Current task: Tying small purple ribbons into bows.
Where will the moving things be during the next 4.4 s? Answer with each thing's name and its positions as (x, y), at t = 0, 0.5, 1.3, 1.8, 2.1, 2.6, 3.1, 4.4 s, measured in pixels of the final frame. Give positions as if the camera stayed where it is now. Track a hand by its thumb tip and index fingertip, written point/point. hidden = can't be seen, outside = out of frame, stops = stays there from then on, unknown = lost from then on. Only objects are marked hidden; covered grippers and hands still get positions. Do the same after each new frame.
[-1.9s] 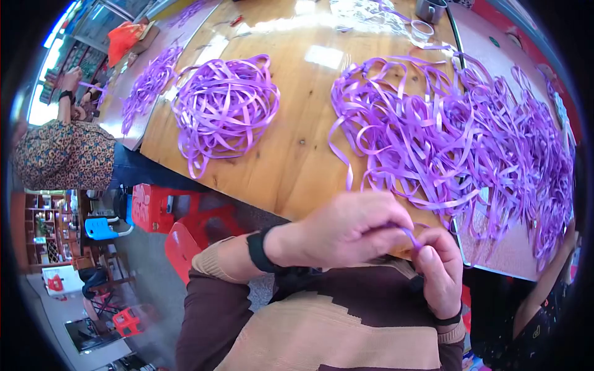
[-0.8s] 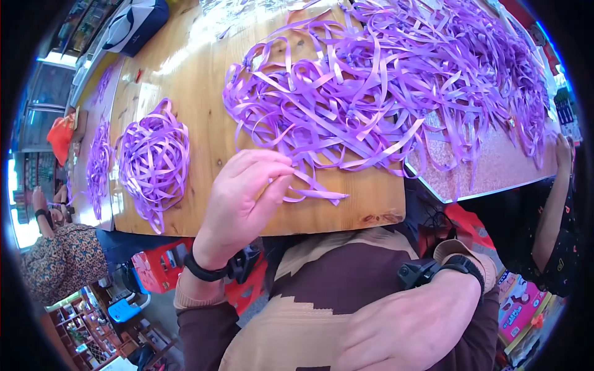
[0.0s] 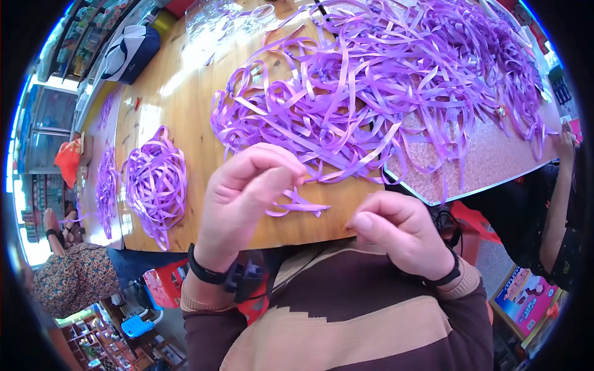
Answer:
purple satin ribbon with beads: (352, 97) (326, 117) (269, 214) (282, 195) (287, 201) (347, 193) (286, 211) (285, 234)
left hand: (286, 178)/(294, 174) (312, 164)/(313, 157) (223, 201)/(241, 207) (157, 225)/(163, 226) (146, 232)/(148, 233) (136, 224)/(141, 225) (135, 225)/(138, 224) (287, 238)/(292, 230)
right hand: (361, 222)/(357, 233) (359, 223)/(351, 233) (361, 144)/(330, 149) (445, 137)/(420, 127) (501, 139)/(490, 122) (535, 154)/(527, 133) (541, 153)/(536, 131) (297, 235)/(289, 231)

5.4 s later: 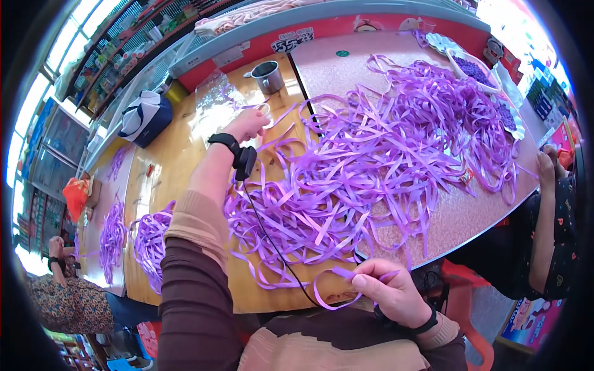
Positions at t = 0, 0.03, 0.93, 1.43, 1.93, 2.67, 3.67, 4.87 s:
purple satin ribbon with beads: (327, 299) (327, 299) (309, 278) (311, 282) (324, 283) (326, 288) (318, 287) (318, 285)
left hand: (267, 122)/(263, 125) (266, 120)/(263, 123) (287, 306)/(292, 310) (285, 317)/(287, 312) (300, 321)/(295, 323) (304, 329)/(309, 343) (288, 327)/(287, 323) (293, 330)/(296, 328)
right hand: (357, 279)/(351, 282) (357, 278)/(350, 281) (307, 313)/(301, 304) (308, 319)/(301, 316) (311, 330)/(307, 322) (315, 338)/(308, 335) (302, 329)/(298, 324) (316, 330)/(302, 330)

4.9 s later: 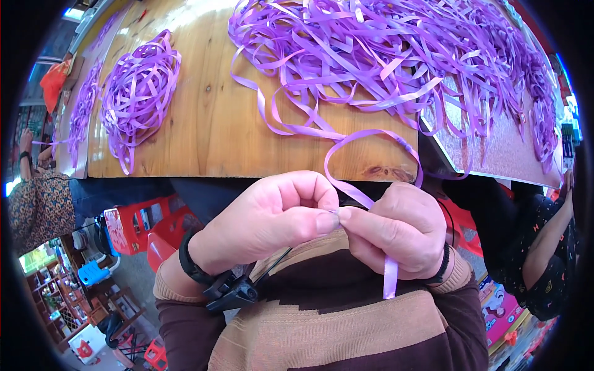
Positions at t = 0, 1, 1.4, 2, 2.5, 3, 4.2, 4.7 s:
purple satin ribbon with beads: (394, 138) (396, 139) (399, 138) (399, 143) (399, 151) (396, 151) (394, 153) (397, 161)
left hand: (333, 217)/(331, 215) (331, 222)/(331, 211) (345, 224)/(343, 211) (343, 218)/(343, 211) (325, 217)/(329, 213) (313, 216)/(319, 204) (333, 248)/(323, 239) (330, 260)/(330, 229)
right hand: (357, 226)/(347, 221) (358, 212)/(358, 203) (367, 207)/(371, 203) (367, 212)/(367, 206) (354, 225)/(357, 213) (358, 221)/(359, 207) (354, 240)/(358, 235) (361, 230)/(364, 222)

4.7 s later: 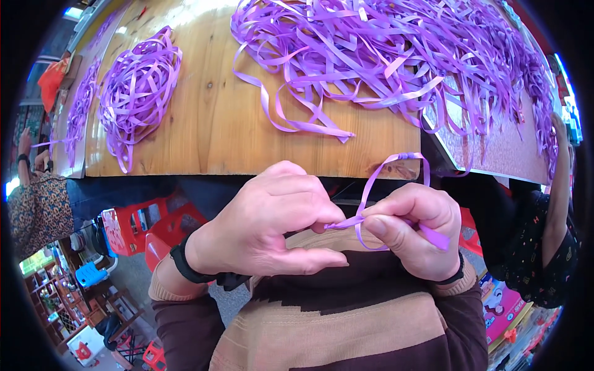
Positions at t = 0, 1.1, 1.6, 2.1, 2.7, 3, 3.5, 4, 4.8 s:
purple satin ribbon with beads: (403, 157) (378, 136) (374, 127) (374, 128) (368, 130) (361, 125) (366, 126) (370, 123) (371, 124)
left hand: (337, 257)/(337, 226) (131, 106)/(146, 107) (319, 170)/(325, 128) (373, 181)/(382, 167) (372, 174)/(367, 204) (356, 174)/(357, 211) (351, 179)/(359, 175) (359, 207)/(361, 199) (360, 213)/(374, 202)
right hand: (368, 226)/(371, 218) (544, 144)/(520, 103) (411, 170)/(396, 132) (381, 196)/(377, 177) (378, 206)/(379, 198) (374, 193)/(374, 181) (354, 199)/(358, 189) (381, 199)/(379, 182) (381, 208)/(389, 197)

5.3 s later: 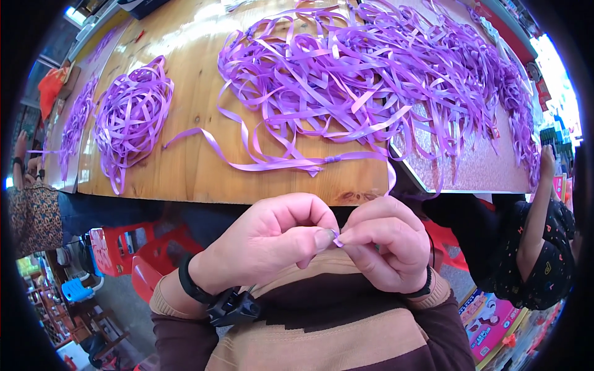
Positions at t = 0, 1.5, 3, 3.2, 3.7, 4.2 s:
purple satin ribbon with beads: (331, 160) (333, 160) (336, 162) (336, 166) (354, 201) (312, 189)
left hand: (327, 235)/(328, 238) (331, 232)/(332, 228) (318, 191)/(319, 180) (325, 169)/(324, 159) (331, 203)/(341, 195) (176, 202)/(158, 197)
right hand: (344, 244)/(348, 235) (346, 233)/(351, 224) (422, 207)/(424, 195) (472, 170)/(495, 151) (355, 219)/(359, 187) (488, 172)/(472, 181)

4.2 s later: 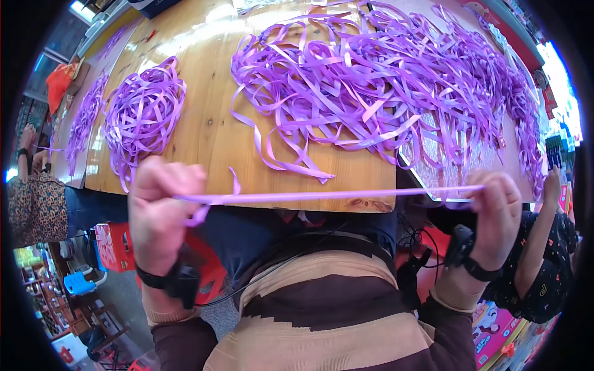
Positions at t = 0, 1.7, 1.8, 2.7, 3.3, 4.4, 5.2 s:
purple satin ribbon with beads: (325, 196) (300, 210) (301, 211) (319, 190) (367, 205) (400, 250) (364, 231)
left hand: (190, 203)/(172, 198) (95, 206)/(98, 187) (98, 205)/(104, 191) (97, 201)/(96, 190) (91, 215)/(87, 214) (65, 240)/(65, 248) (347, 238)/(345, 216)
right hand: (493, 183)/(478, 191) (504, 164)/(503, 169) (505, 165)/(504, 168) (509, 167)/(503, 151) (513, 184)/(510, 168) (526, 199)/(527, 184) (399, 224)/(399, 204)

